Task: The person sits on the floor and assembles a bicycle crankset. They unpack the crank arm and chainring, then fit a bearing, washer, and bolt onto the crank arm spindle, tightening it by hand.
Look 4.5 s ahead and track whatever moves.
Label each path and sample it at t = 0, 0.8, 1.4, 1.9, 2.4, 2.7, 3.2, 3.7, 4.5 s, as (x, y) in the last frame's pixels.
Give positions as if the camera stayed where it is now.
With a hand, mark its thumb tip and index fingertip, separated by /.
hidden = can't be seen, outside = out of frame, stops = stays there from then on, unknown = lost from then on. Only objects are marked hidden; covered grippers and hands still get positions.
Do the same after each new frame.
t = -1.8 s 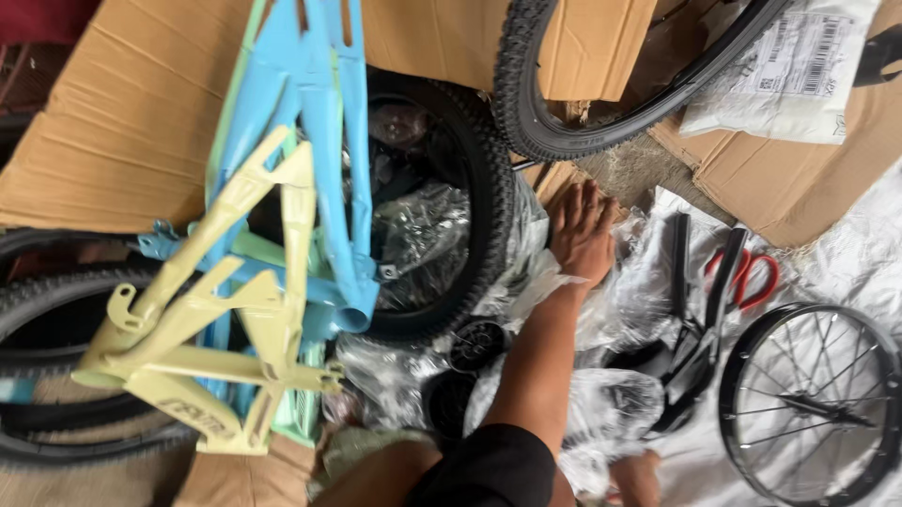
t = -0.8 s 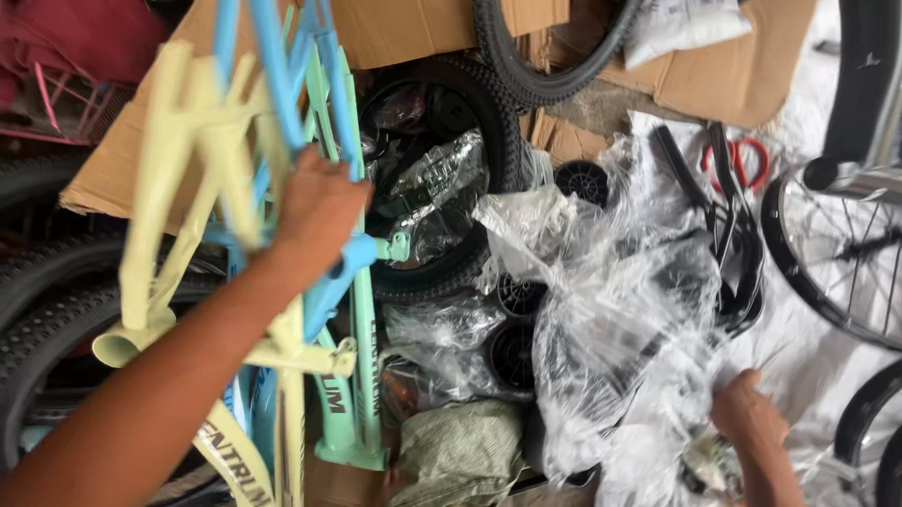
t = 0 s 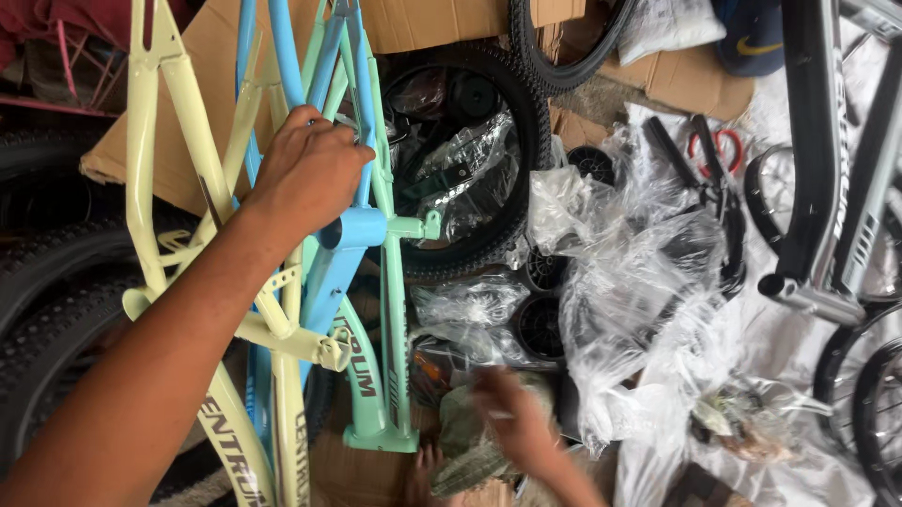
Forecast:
mint green bicycle frame: (381, 282) (381, 287) (345, 320) (153, 338) (111, 347) (99, 348) (145, 331) (133, 341) (168, 346)
blue bicycle frame: (331, 232) (323, 253) (277, 324) (80, 402) outside outside (28, 381) stops
pale yellow bicycle frame: (225, 303) (219, 309) (104, 352) outside outside outside (35, 491) stops
black metal bracket: hidden hidden hidden (379, 215) (379, 215) (379, 215) (379, 215) (379, 215) (428, 225)
left hand: (350, 164)/(368, 161) (347, 174)/(339, 177) (236, 246)/(247, 237) outside outside outside outside (299, 385)/(298, 364) (430, 285)/(428, 266)
right hand: (494, 397)/(486, 371) (369, 341)/(388, 313) (380, 378)/(390, 339) (269, 421)/(295, 375) (219, 456)/(260, 374) (215, 462)/(248, 368) (256, 442)/(262, 372) (317, 452)/(316, 403) (473, 458)/(471, 438)

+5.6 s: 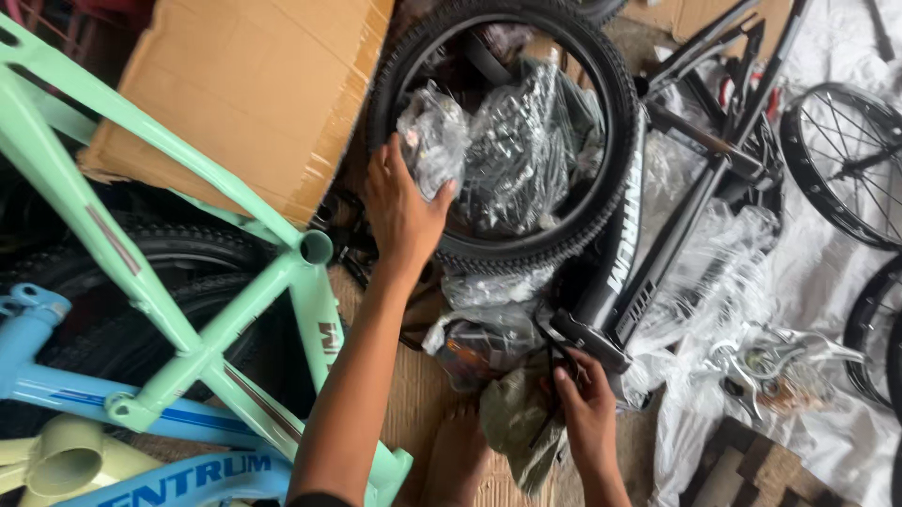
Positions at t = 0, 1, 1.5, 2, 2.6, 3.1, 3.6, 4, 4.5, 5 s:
clear bag of chainrings: (431, 141) (448, 394) (425, 404) (423, 413) stops
black metal bracket: (557, 359) (530, 395) (502, 398) (496, 399) (500, 403) stops
black metal bracket: hidden (378, 256) (378, 256) (378, 256) (387, 269) (504, 372) (527, 381) (547, 351) stops
black one-piece crank arm: hidden (348, 219) (348, 219) (348, 219) (348, 219) (348, 219) (348, 219) (343, 200) (543, 417) (628, 442)
left hand: (461, 194)/(409, 152) (454, 450)/(443, 418) (416, 461)/(428, 442) (395, 291)/(385, 270) (382, 283)/(386, 263) (506, 401)/(513, 375) (385, 267)/(379, 243) (367, 228)/(351, 203) (522, 467)/(517, 440) (408, 313)/(402, 298)
right hand: (563, 371)/(567, 351) (536, 425)/(553, 393) (499, 436)/(519, 400) (500, 434)/(519, 397) (509, 430)/(519, 399) (521, 434)/(518, 378) (536, 419)/(524, 394) (545, 408)/(573, 365) (578, 414)/(529, 373) (622, 446)/(609, 420)

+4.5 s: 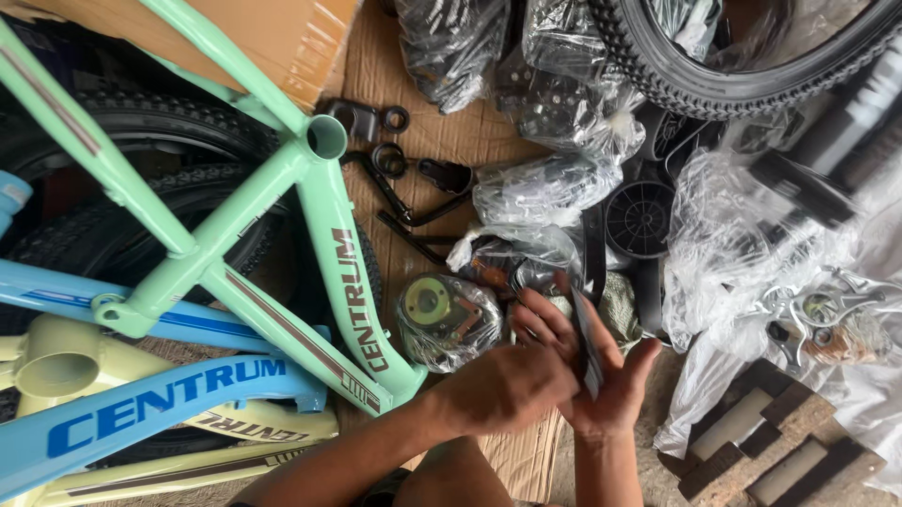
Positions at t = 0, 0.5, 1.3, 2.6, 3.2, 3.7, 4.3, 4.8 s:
black one-piece crank arm: (586, 345) (666, 374) (643, 361) (570, 440) (559, 440) (559, 436) stops
black one-piece crank arm: (406, 215) (401, 191) (647, 331) (592, 415) (579, 406) stops
small clear bag of parts: (543, 190) (543, 190) (543, 190) (501, 192) (445, 213) (456, 206) stops
left hand: (549, 387)/(548, 361) (434, 213)/(428, 196) (636, 358)/(631, 355) (460, 189)/(466, 176) (418, 208)/(432, 193) (436, 231)/(434, 213) (419, 266)/(442, 229) (437, 271)/(431, 230)
right hand: (625, 345)/(572, 295) (654, 374)/(644, 347) (581, 421)/(605, 364) (557, 417)/(564, 426) (552, 426)/(561, 422) (556, 429)/(570, 419) stops

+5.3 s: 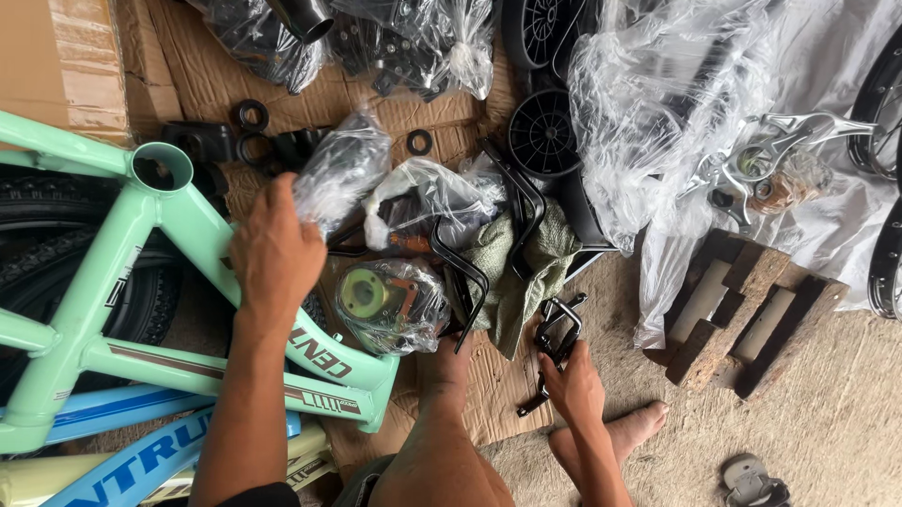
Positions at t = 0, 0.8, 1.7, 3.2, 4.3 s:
black bicycle frame: (310, 14) (310, 14) outside outside outside
small clear bag of parts: (338, 172) (315, 198) stops
large clear bag of metal parts: (416, 42) (416, 42) (416, 42) (420, 148) (422, 149)
clear bag of dark parts: (261, 42) (261, 42) (261, 42) (261, 42) (292, 60)
left hand: (307, 219)/(287, 171) (420, 211)/(397, 156) (540, 136)/(485, 105) (471, 226)/(459, 180) outside
right hand: (542, 355)/(571, 356) (555, 303)/(575, 297) (627, 170)/(599, 150) (667, 192)/(661, 192) (668, 192)/(668, 196)

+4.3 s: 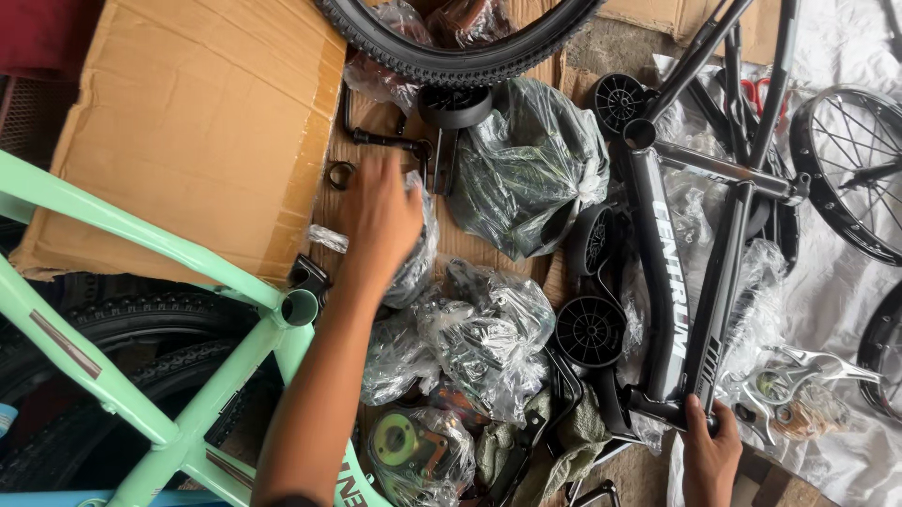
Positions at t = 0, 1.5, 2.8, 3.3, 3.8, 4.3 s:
black one-piece crank arm: (381, 138) (384, 164) outside outside outside outside
left hand: (420, 195)/(394, 158) (388, 188)/(360, 189) outside outside outside outside
right hand: (693, 400)/(694, 403) (622, 473)/(636, 460) outside outside outside outside

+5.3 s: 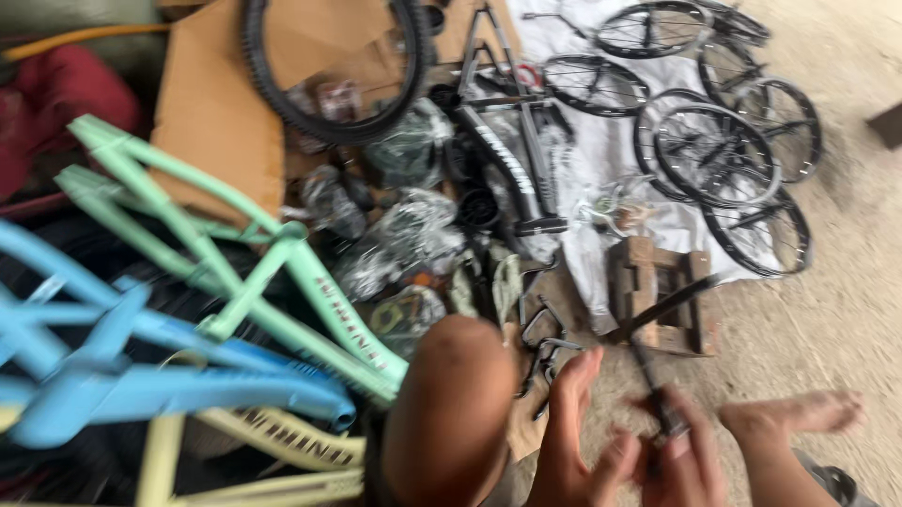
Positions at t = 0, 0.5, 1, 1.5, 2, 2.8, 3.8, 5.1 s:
black one-piece crank arm: (648, 373) (520, 441) (544, 486) outside (552, 501) (580, 488) (585, 483) (557, 502)
wooden block stand: (665, 296) (665, 296) (665, 296) (663, 313) (664, 401) stops
left hand: (619, 438)/(586, 366) (522, 461)/(527, 451) (556, 495)/(552, 477) outside outside/(544, 487) outside/(573, 480) outside/(570, 471) outside/(569, 501)
right hand: (671, 411)/(667, 375) (553, 504)/(555, 471) (600, 487)/(597, 462) (616, 340)/(653, 332) (612, 423)/(660, 421) (610, 445)/(649, 422) (611, 444)/(650, 433) (610, 438)/(645, 430)

